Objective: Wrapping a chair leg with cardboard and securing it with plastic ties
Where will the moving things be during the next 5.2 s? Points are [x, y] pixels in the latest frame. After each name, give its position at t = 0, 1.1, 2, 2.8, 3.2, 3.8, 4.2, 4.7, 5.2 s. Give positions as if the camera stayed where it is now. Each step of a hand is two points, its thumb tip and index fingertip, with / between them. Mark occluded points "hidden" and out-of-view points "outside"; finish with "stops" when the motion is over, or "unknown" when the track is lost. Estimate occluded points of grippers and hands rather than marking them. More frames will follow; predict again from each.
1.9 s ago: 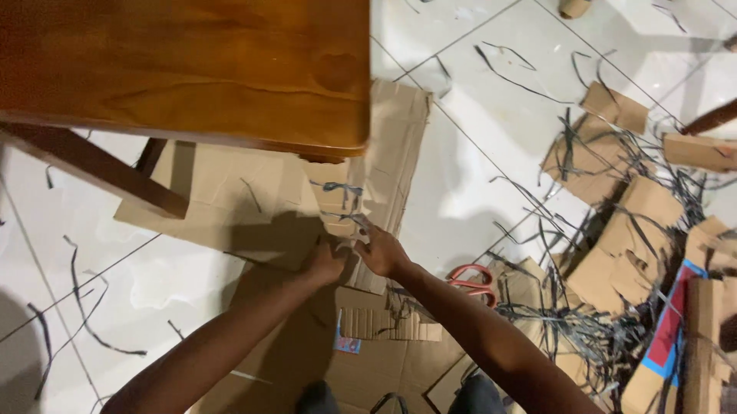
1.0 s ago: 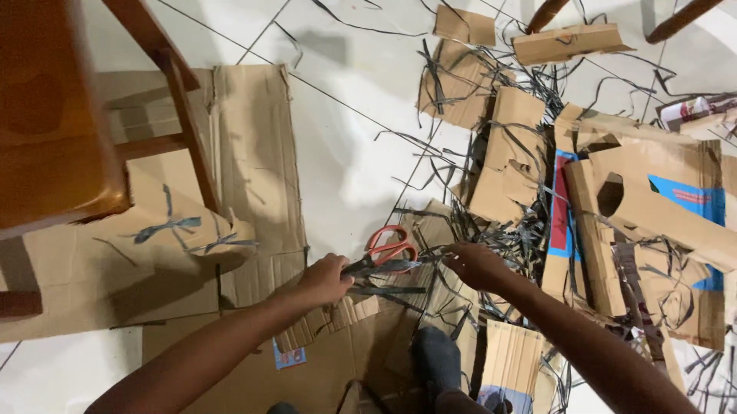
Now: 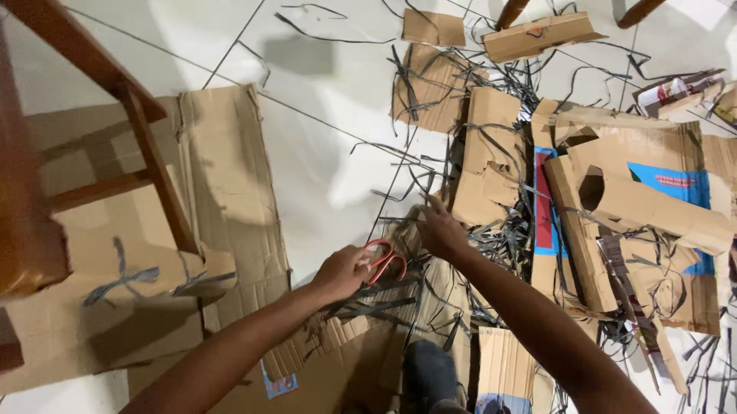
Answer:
gray plastic tie: hidden hidden hidden hidden hidden [454, 260] [446, 243] [370, 268] [303, 286]
thin bent plastic tie: [375, 260] [342, 199] stops
left hand: [366, 269]/[371, 259] [316, 234]/[324, 236] [370, 273]/[372, 268] [425, 292]/[429, 271] [399, 277]/[401, 269] [369, 277]/[374, 267] [430, 267]/[425, 231] [357, 253]/[358, 265] [292, 302]/[289, 294]
right hand: [418, 228]/[417, 208] [387, 303]/[381, 301] [429, 210]/[434, 192] [431, 311]/[426, 305] [488, 313]/[488, 302] [473, 271]/[467, 258] [456, 262]/[461, 254] [381, 280]/[385, 290] [314, 275]/[318, 272]

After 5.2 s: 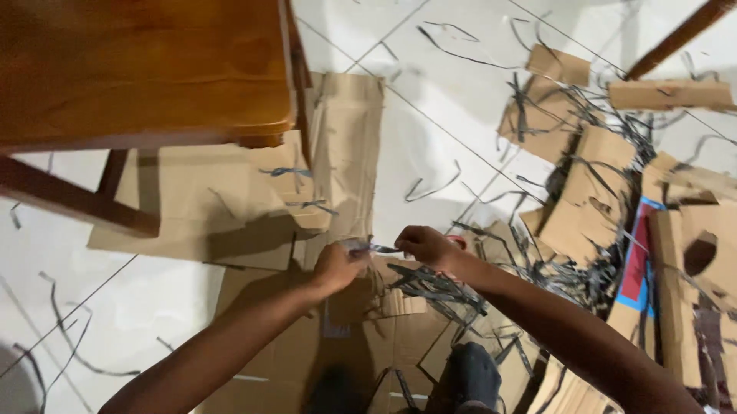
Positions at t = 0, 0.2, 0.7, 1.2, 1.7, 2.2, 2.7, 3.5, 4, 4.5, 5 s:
gray plastic tie: [382, 248] [348, 225] [317, 220] [311, 224] [301, 225] [302, 227] [309, 228] [319, 233] [319, 235] [327, 236] [329, 237]
left hand: [371, 257]/[369, 251] [321, 257]/[313, 249] [310, 228]/[313, 232] [305, 216]/[301, 190] [300, 217]/[298, 211] [299, 226]/[284, 222] [296, 225]/[305, 237] [322, 227]/[322, 233] [328, 230]/[318, 236] [329, 238]/[325, 235] [332, 240]/[328, 237]
right hand: [395, 241]/[397, 242] [402, 218]/[399, 213] [328, 218]/[323, 201] [309, 228]/[311, 203] [288, 224]/[308, 197] [298, 232]/[295, 215] [307, 227]/[316, 212] [326, 253]/[318, 248] [323, 255]/[323, 254] [332, 240]/[334, 240] [342, 241]/[343, 242]

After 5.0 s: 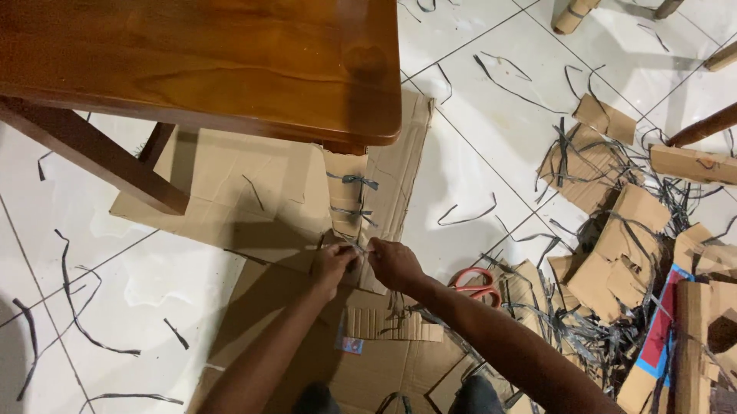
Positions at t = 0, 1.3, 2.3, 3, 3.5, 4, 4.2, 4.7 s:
left hand: [359, 250]/[354, 247] [358, 244]/[357, 245] [346, 235]/[352, 243] [355, 250]/[353, 246] stops
right hand: [372, 255]/[372, 255] [368, 246]/[365, 243] [363, 238]/[361, 243] [363, 240]/[362, 242] [365, 244]/[360, 244] [372, 246]/[373, 244] [376, 240]/[376, 236] [373, 227]/[374, 227]

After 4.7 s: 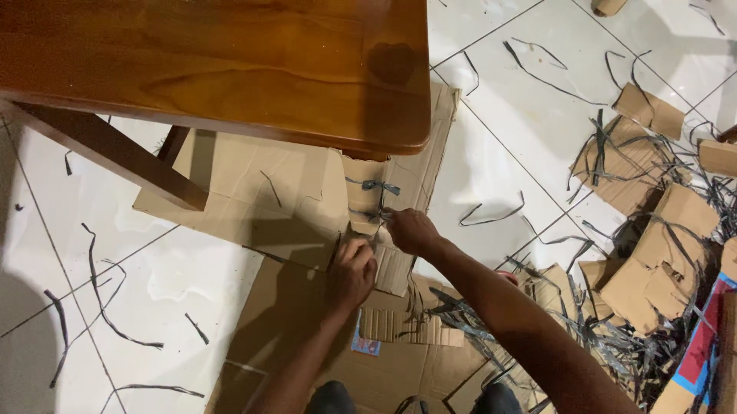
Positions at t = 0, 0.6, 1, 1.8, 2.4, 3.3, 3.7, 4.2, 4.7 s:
gray plastic tie: [375, 233] [375, 239] [374, 241] [376, 240] [375, 249] stops
right hand: [392, 227]/[392, 227] [387, 249]/[387, 247] [383, 246]/[394, 251] [388, 243]/[386, 235] [379, 253]/[374, 245] [375, 250]/[373, 253] [377, 250]/[374, 252] [376, 255]/[374, 252] [377, 250]/[377, 247]

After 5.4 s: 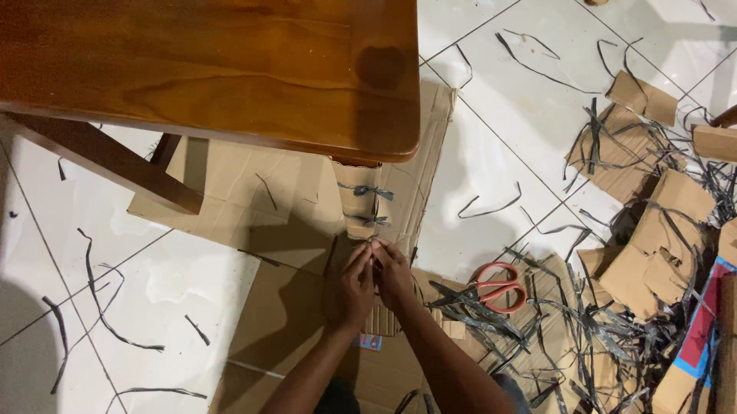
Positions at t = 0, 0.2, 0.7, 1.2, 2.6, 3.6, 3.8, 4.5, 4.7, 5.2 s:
wooden chair: [213, 80] [213, 80] [213, 80] [213, 80] [213, 80] [213, 80] [213, 80] [213, 80] [213, 80] outside
gray plastic tie: [371, 241] [371, 242] [371, 239] [369, 236] [378, 235] [369, 246] [361, 248] [312, 219] stops
left hand: [367, 262]/[371, 245] [367, 257]/[370, 245] [364, 249]/[368, 244] [362, 245]/[364, 248] [374, 244]/[373, 245] [373, 244]/[368, 246] [367, 246]/[359, 243] [378, 214]/[344, 181] [358, 230]/[324, 170] [278, 79]/[210, 87]
right hand: [373, 244]/[369, 242] [374, 242]/[366, 250] [372, 243]/[370, 247] [374, 242]/[371, 242] [375, 252]/[380, 258] [374, 266]/[382, 272] [389, 251]/[393, 253] [398, 152]/[390, 159] [444, 50]/[415, 59] outside/[373, 14]

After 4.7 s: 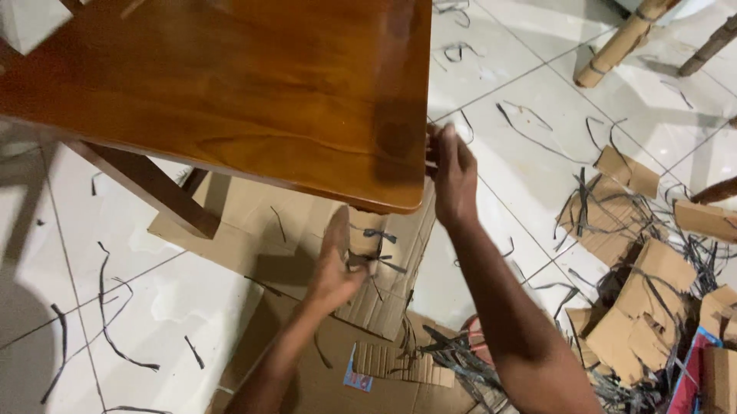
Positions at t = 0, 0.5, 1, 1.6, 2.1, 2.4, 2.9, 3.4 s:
wooden chair: [248, 98] [252, 76] [281, 57] [377, 52] [368, 50] [368, 57] [358, 53] [352, 55]
left hand: [362, 267]/[338, 210] [317, 141]/[260, 139] [266, 101]/[239, 103] [256, 50]/[255, 52] [231, 154]/[244, 154] [291, 225]/[271, 194] [301, 205]/[265, 196] [289, 195]/[255, 192]
right hand: [449, 128]/[425, 128] [397, 83]/[394, 92] [378, 80]/[382, 93] [404, 123]/[404, 140] [495, 118]/[515, 103] [497, 108]/[502, 101] [485, 123]/[496, 110] [466, 122]/[480, 103]

